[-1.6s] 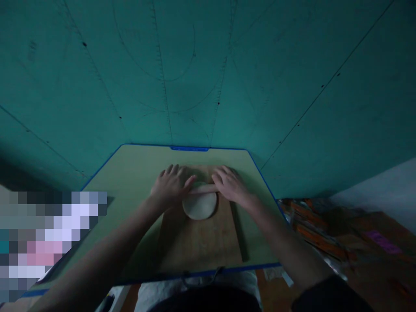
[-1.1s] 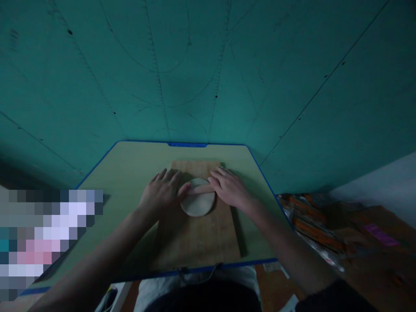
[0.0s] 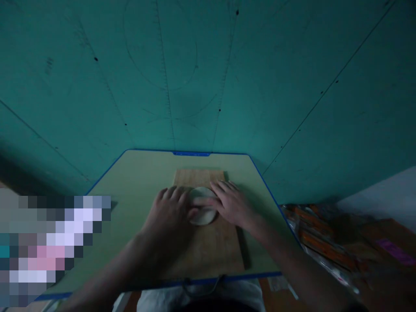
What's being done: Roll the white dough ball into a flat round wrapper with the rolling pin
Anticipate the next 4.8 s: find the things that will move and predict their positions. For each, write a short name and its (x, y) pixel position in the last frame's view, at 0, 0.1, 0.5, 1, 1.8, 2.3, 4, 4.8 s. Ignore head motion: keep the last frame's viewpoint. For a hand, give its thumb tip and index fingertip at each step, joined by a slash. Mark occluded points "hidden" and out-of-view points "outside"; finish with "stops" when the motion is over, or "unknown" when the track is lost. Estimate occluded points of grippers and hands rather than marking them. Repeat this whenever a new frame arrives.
wooden rolling pin: (200, 202) (198, 203) (198, 212) (199, 199) (199, 210) (200, 209) (162, 172) (172, 174)
left hand: (193, 216)/(189, 199) (190, 213)/(188, 198) (193, 219)/(190, 199) (200, 218)/(190, 190) (197, 226)/(189, 199) (193, 214)/(188, 201) (152, 188)/(149, 200) (162, 189)/(155, 199)
right hand: (208, 207)/(210, 191) (208, 207)/(210, 191) (207, 211)/(207, 191) (207, 204)/(210, 189) (210, 228)/(209, 202) (216, 221)/(212, 200) (205, 247)/(198, 216) (204, 241)/(194, 220)

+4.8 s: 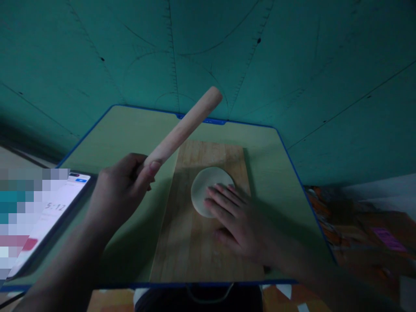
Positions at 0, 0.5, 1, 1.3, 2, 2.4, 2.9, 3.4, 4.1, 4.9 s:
wooden rolling pin: (173, 141) (177, 142) (177, 144) (179, 144) (179, 146) (181, 146) (181, 148) (182, 149) (183, 150) (207, 218)
left hand: (159, 163)/(151, 174) (158, 166)/(151, 174) (160, 166)/(152, 175) (159, 165)/(154, 174) (161, 166)/(154, 174) (162, 167)/(153, 173) (162, 167)/(156, 173) (163, 169)/(156, 173) (164, 169)/(159, 172) (195, 227)/(188, 212)
right hand: (215, 228)/(202, 203) (226, 232)/(210, 218) (212, 240)/(205, 209) (215, 243)/(209, 210) (209, 249)/(207, 206) (216, 254)/(207, 219) (211, 246)/(205, 214) (209, 264)/(204, 227) (209, 242)/(200, 217) (238, 205)/(235, 183)

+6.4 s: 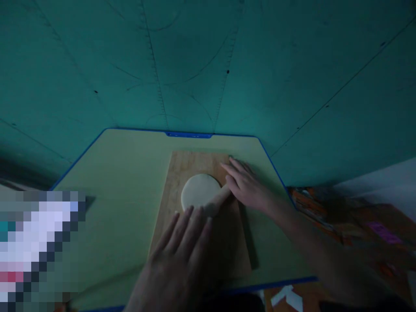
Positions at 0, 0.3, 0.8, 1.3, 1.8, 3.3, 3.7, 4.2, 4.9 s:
wooden rolling pin: (211, 209) (198, 208) (199, 202) (199, 187) (198, 184) (200, 176) (201, 195) (202, 199) (192, 187)
left hand: (199, 254)/(213, 222) (173, 241)/(189, 210) (179, 206)/(185, 180) (193, 188)/(176, 168) (199, 188)/(187, 170) (194, 168)/(185, 158) (193, 222)/(191, 188) (202, 242)/(189, 195) (218, 203)/(205, 175)
right hand: (227, 176)/(220, 165) (208, 167)/(203, 155) (225, 174)/(218, 167) (214, 173)/(213, 163) (204, 182)/(205, 167) (213, 168)/(212, 160) (224, 209)/(218, 187) (221, 214)/(219, 188) (205, 196)/(203, 171)

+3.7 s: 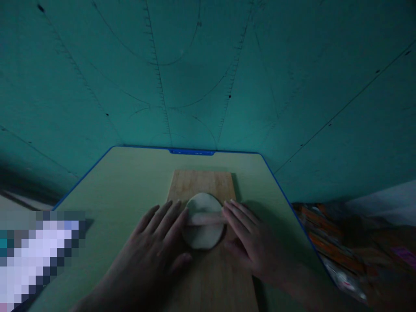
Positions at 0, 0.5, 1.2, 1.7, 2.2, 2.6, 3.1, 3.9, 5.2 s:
wooden rolling pin: (202, 219) (203, 224) (192, 209) (197, 204) (198, 205) (198, 216) (197, 208) (197, 215) (197, 213)
left hand: (193, 251)/(191, 211) (202, 278)/(189, 219) (220, 231)/(206, 196) (188, 211)/(184, 194) (198, 206)/(184, 194) (198, 246)/(185, 206) (196, 226)/(191, 198) (176, 234)/(172, 209) (138, 200)/(146, 206)
right hand: (227, 235)/(220, 209) (223, 241)/(221, 211) (206, 219)/(205, 192) (210, 216)/(213, 190) (204, 204)/(213, 181) (213, 238)/(215, 203) (208, 216)/(206, 194) (228, 222)/(218, 204) (254, 196)/(253, 207)

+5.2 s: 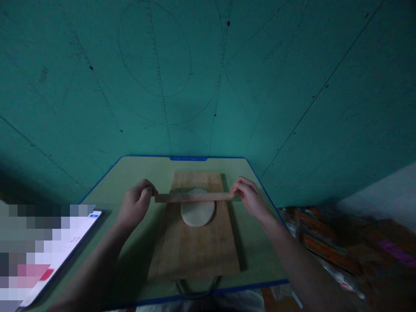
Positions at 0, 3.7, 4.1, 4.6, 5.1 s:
wooden rolling pin: (194, 198) (192, 198) (198, 197) (195, 205) (195, 188)
right hand: (235, 184)/(235, 192) (232, 185)/(227, 184) (229, 183)/(226, 184) (214, 210)/(210, 195) (205, 174)/(204, 175)

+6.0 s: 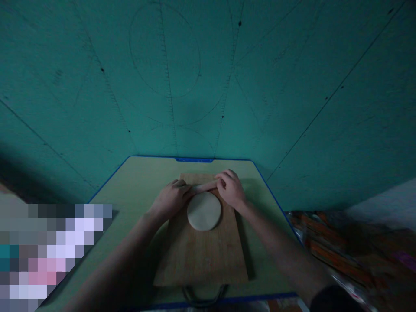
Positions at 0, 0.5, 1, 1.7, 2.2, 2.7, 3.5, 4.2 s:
wooden rolling pin: (202, 188) (193, 184) (191, 185) (191, 183) (191, 183) (191, 184) (190, 184) (189, 180)
left hand: (193, 191)/(191, 193) (184, 189)/(181, 190) (182, 189)/(181, 190) (181, 189)/(181, 191) (182, 189)/(181, 191) (184, 189)/(181, 191) (183, 189)/(181, 192) (182, 190)/(180, 188)
right hand: (219, 180)/(213, 180) (208, 194)/(201, 193) (202, 197)/(195, 195) (184, 223)/(187, 203) (186, 224)/(186, 208) (188, 248)/(185, 242) (188, 225)/(185, 213) (192, 225)/(193, 200)

